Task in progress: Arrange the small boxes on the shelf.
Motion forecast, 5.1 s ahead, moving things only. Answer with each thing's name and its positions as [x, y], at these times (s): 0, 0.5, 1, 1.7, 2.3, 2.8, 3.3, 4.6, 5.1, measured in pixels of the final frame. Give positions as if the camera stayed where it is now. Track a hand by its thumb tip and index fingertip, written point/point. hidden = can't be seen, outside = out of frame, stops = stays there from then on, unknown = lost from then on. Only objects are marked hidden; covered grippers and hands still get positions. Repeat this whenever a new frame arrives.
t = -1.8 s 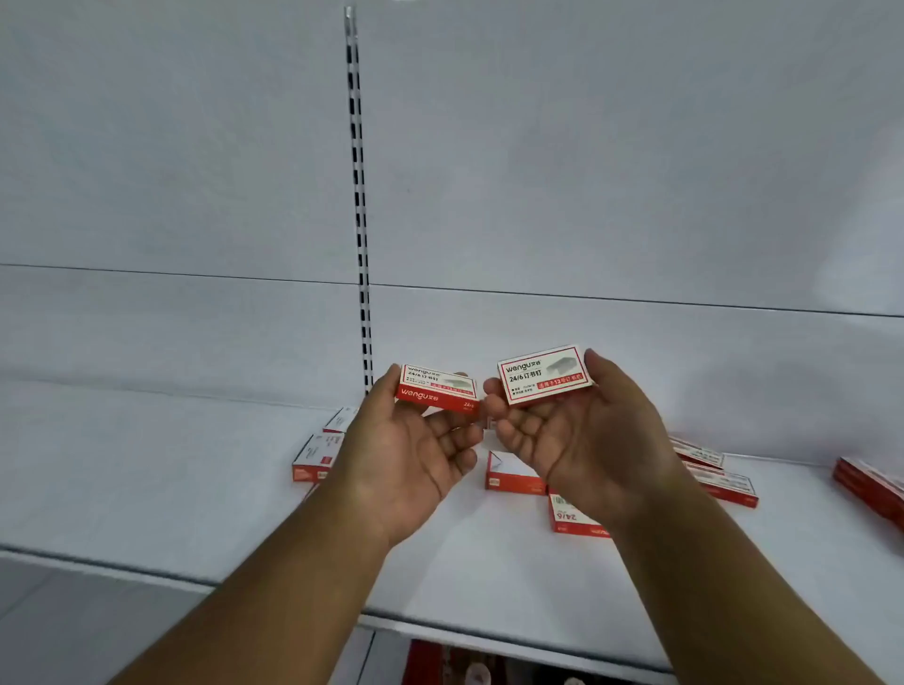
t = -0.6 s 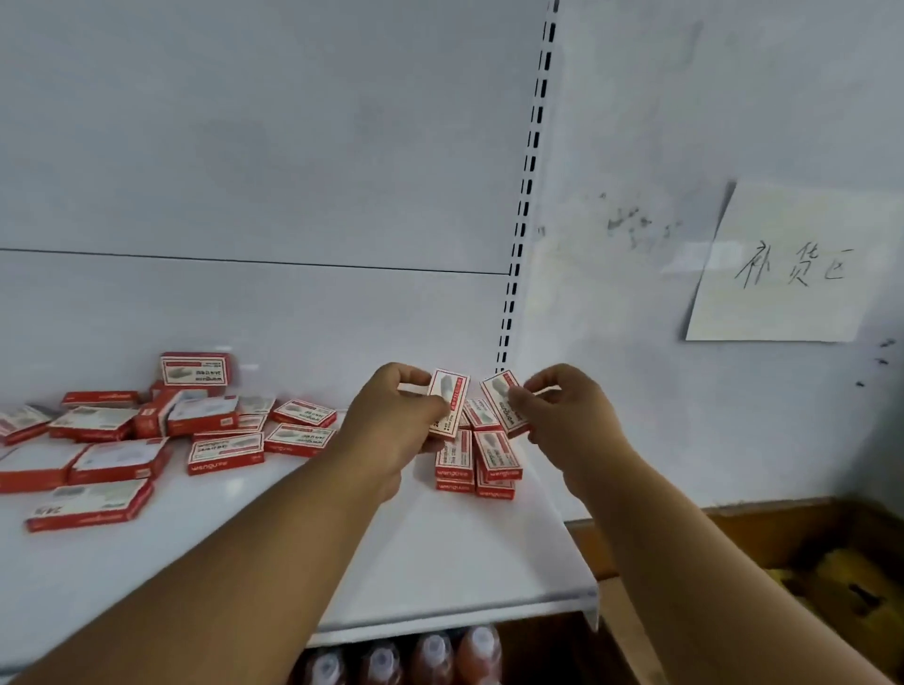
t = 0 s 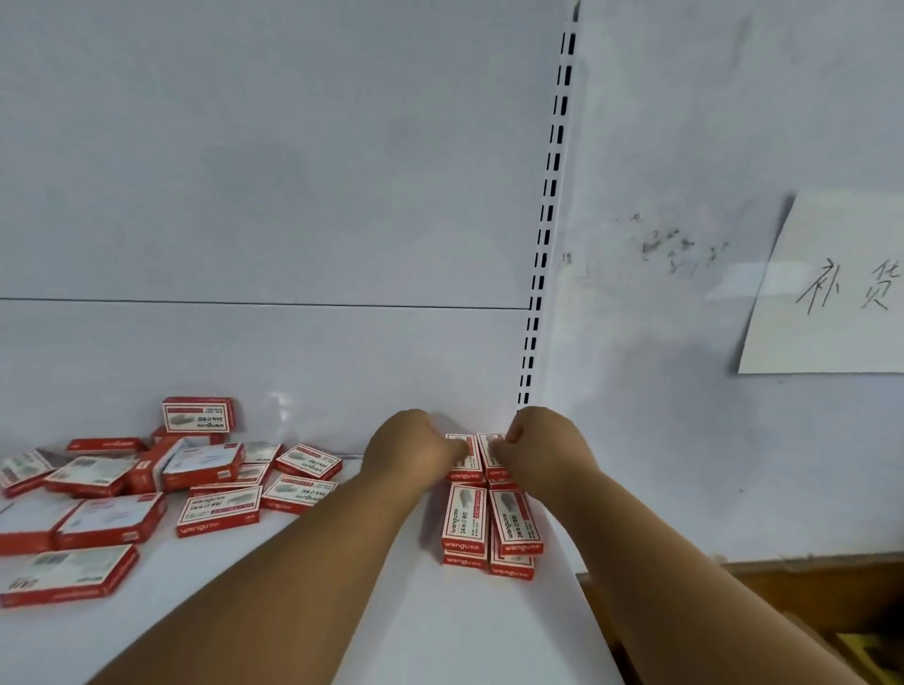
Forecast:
white box with red sides: [154, 465] [154, 465] [133, 441] [104, 408] [68, 391] outside outside outside outside
white box with red sides: [202, 465] [202, 465] [204, 443] [207, 413] [202, 404] outside outside stops
red-bordered staple box: [23, 470] [23, 470] [23, 470] [23, 470] [23, 470] [23, 470] hidden outside outside
red-bordered staple box: [90, 473] [90, 473] hidden hidden hidden hidden hidden outside outside
left hand: [466, 437]/[442, 447] [386, 458]/[376, 438] [156, 458]/[159, 437] [87, 401]/[98, 384] [62, 378]/[90, 387] outside outside outside/[56, 446] outside/[46, 442]
right hand: [494, 434]/[509, 447] [415, 430]/[424, 432] [192, 446]/[204, 432] [176, 445]/[204, 393] [188, 410]/[199, 385] outside outside [50, 470]/[91, 446] [17, 462]/[43, 420]

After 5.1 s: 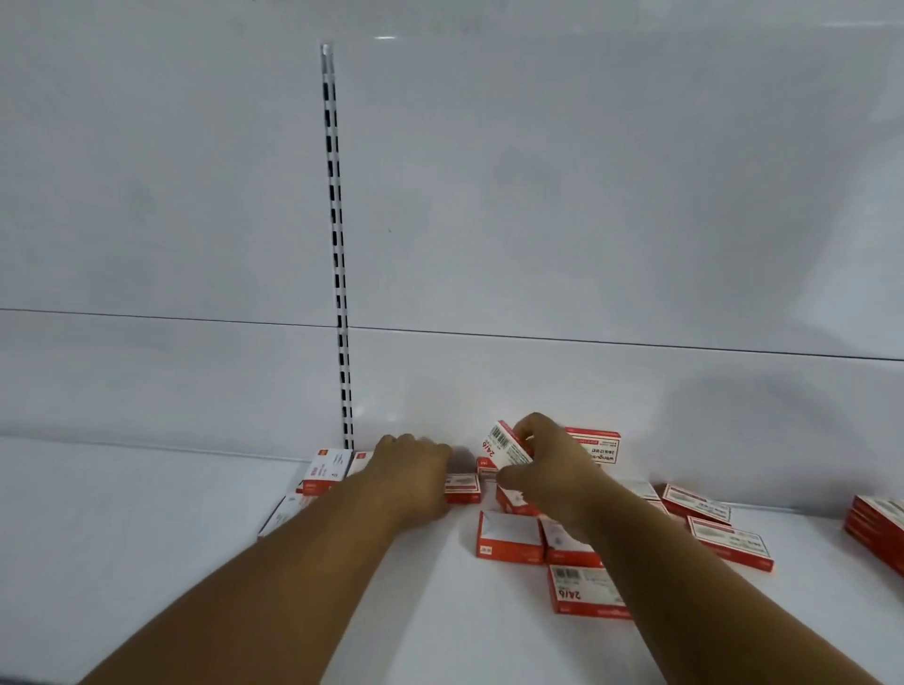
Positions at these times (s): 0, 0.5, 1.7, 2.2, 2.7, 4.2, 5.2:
red-bordered staple box: [460, 487] [446, 415] outside outside hidden outside outside
red-bordered staple box: [506, 446] [518, 437] outside outside hidden hidden hidden
white box with red sides: [510, 537] [510, 537] [510, 537] [510, 537] [510, 537] [504, 457] [285, 514]
white box with red sides: [568, 542] [568, 542] [568, 542] [568, 542] [568, 542] [568, 469] [335, 518]
left hand: [455, 496]/[469, 460] [447, 442]/[433, 400] outside outside outside/[873, 539] [490, 463]/[497, 466] [270, 501]/[256, 510]
right hand: [493, 478]/[503, 443] [536, 400]/[497, 418] outside outside outside [561, 477]/[560, 454] [336, 501]/[349, 516]

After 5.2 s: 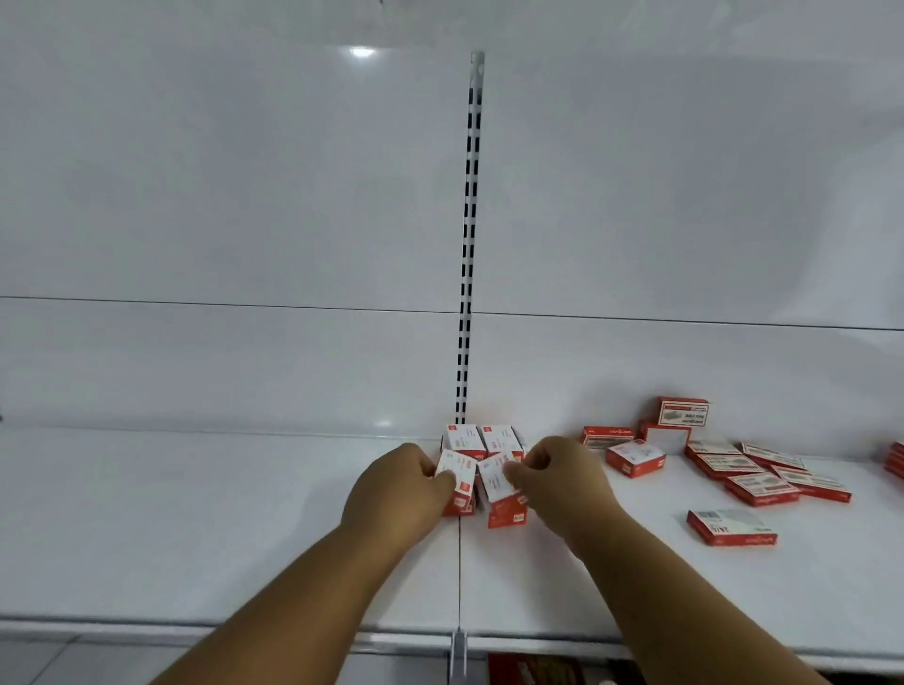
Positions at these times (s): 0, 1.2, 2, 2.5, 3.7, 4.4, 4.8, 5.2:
red-bordered staple box: [682, 412] [685, 413] [631, 407] [626, 430] outside outside outside outside
red-bordered staple box: [732, 527] [732, 527] [732, 527] [720, 467] outside outside outside outside
left hand: [452, 467]/[437, 476] [709, 436]/[689, 417] [644, 396]/[638, 399] [637, 444]/[639, 439] outside outside outside outside/[901, 424]
right hand: [506, 465]/[521, 476] [727, 437]/[727, 428] [725, 463]/[720, 455] [714, 476]/[733, 469] outside outside outside outside

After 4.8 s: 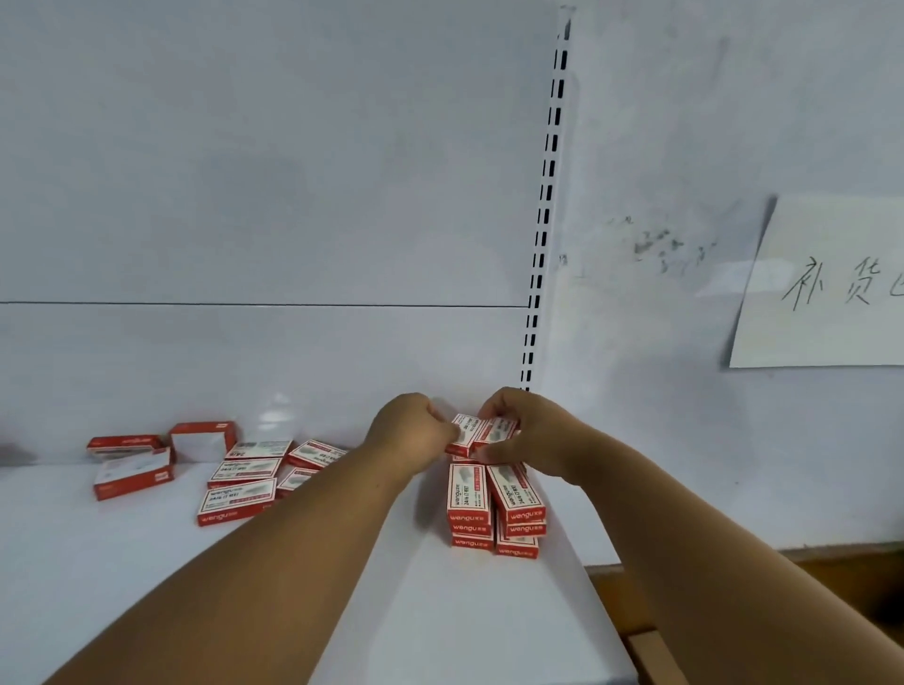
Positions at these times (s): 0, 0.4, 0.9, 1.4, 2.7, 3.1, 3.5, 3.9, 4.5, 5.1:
red-bordered staple box: [126, 445] [126, 445] [126, 446] [126, 446] [94, 425] [109, 427] [104, 416] [278, 413] [474, 465] [472, 470]
red-bordered staple box: [258, 451] [258, 451] hidden hidden [167, 400] [160, 414] [187, 400] [322, 406] [513, 464] [512, 470]
left hand: [459, 425]/[452, 432] [406, 416]/[403, 412] [96, 458]/[109, 438] [97, 454]/[114, 428] [78, 434]/[91, 424] [95, 445]/[102, 426] [102, 436]/[92, 410] [266, 430]/[266, 407] [474, 469]/[467, 461] [408, 467]/[399, 445]
right hand: [479, 459]/[485, 425] [422, 429]/[429, 387] [125, 456]/[134, 435] [177, 456]/[195, 443] [136, 431]/[183, 375] [179, 376]/[155, 412] [195, 393]/[191, 396] [329, 386]/[345, 375] [510, 439]/[522, 434] [428, 427]/[439, 413]

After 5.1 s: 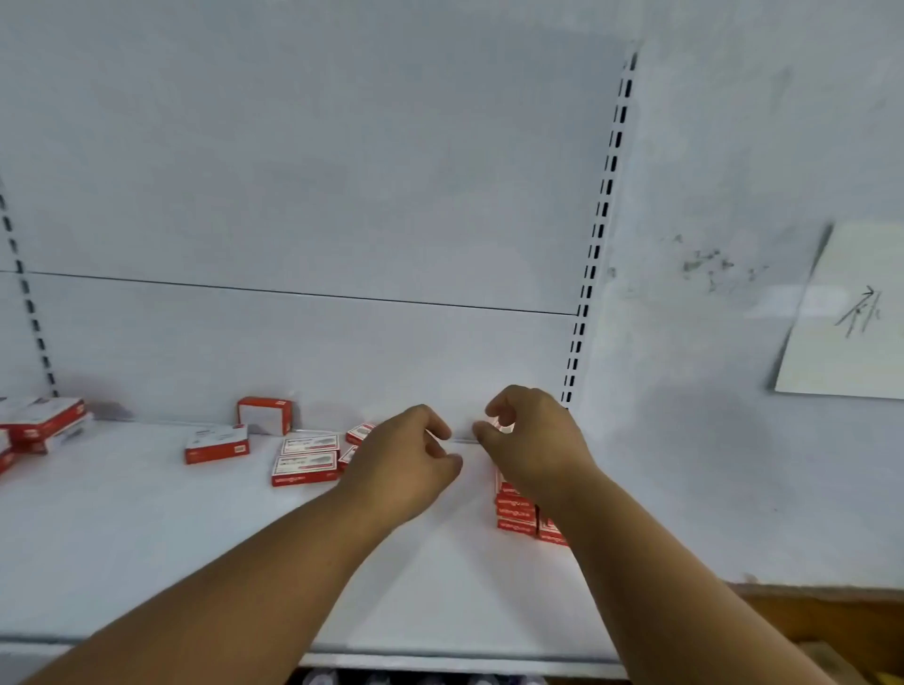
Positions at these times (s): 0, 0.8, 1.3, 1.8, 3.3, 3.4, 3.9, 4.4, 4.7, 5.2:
red-bordered staple box: [305, 468] [314, 466] [309, 477] [287, 415] [504, 418] stops
red-bordered staple box: [353, 459] [343, 453] [362, 424] [341, 413] [532, 420] stops
red-bordered staple box: [309, 443] [309, 443] [309, 443] [309, 443] [309, 443] [309, 443] [316, 443] [325, 450] [316, 405] [451, 401]
red-bordered staple box: [360, 434] [360, 434] [360, 434] [360, 434] [360, 434] [360, 434] [353, 434] [361, 451] [368, 416] [523, 394]
left hand: [458, 451]/[449, 431] [292, 472]/[291, 443] [290, 476]/[289, 445] [263, 419]/[273, 408] [495, 398]/[482, 389] [474, 403]/[463, 386] [303, 447]/[304, 425] [293, 468]/[310, 424] [285, 417]/[287, 398] [435, 416]/[439, 400]
right hand: [478, 417]/[487, 406] [336, 455]/[365, 441] [352, 428]/[363, 418] [338, 417]/[337, 402] [516, 390]/[519, 373] [494, 386]/[498, 370] [365, 438]/[371, 423] [345, 459]/[360, 457] [361, 431]/[357, 416] [519, 399]/[519, 380]

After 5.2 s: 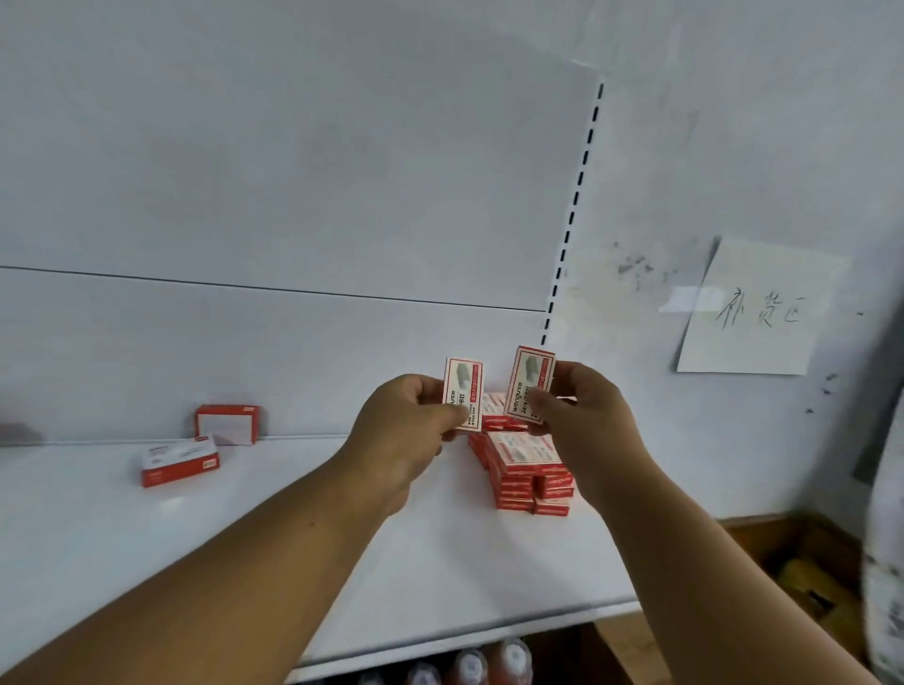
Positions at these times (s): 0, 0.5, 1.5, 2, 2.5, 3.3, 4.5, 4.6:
red-bordered staple box: [462, 394] [508, 438] [516, 440] [516, 440] [516, 440] hidden hidden hidden
red-bordered staple box: [530, 384] [531, 437] [553, 435] [553, 435] hidden hidden hidden hidden
white box with red sides: [179, 460] [179, 460] [209, 455] [199, 447] [142, 399] outside outside outside
white box with red sides: [227, 424] [227, 424] [227, 424] [239, 431] [238, 393] outside outside outside
left hand: [459, 409]/[459, 394] [526, 439]/[511, 433] [204, 453]/[192, 436] [185, 457]/[173, 435] [142, 416]/[105, 375] outside outside outside
right hand: [534, 389]/[530, 371] [543, 423]/[555, 426] [255, 416]/[256, 398] [217, 427]/[251, 431] [240, 420]/[231, 364] outside outside outside

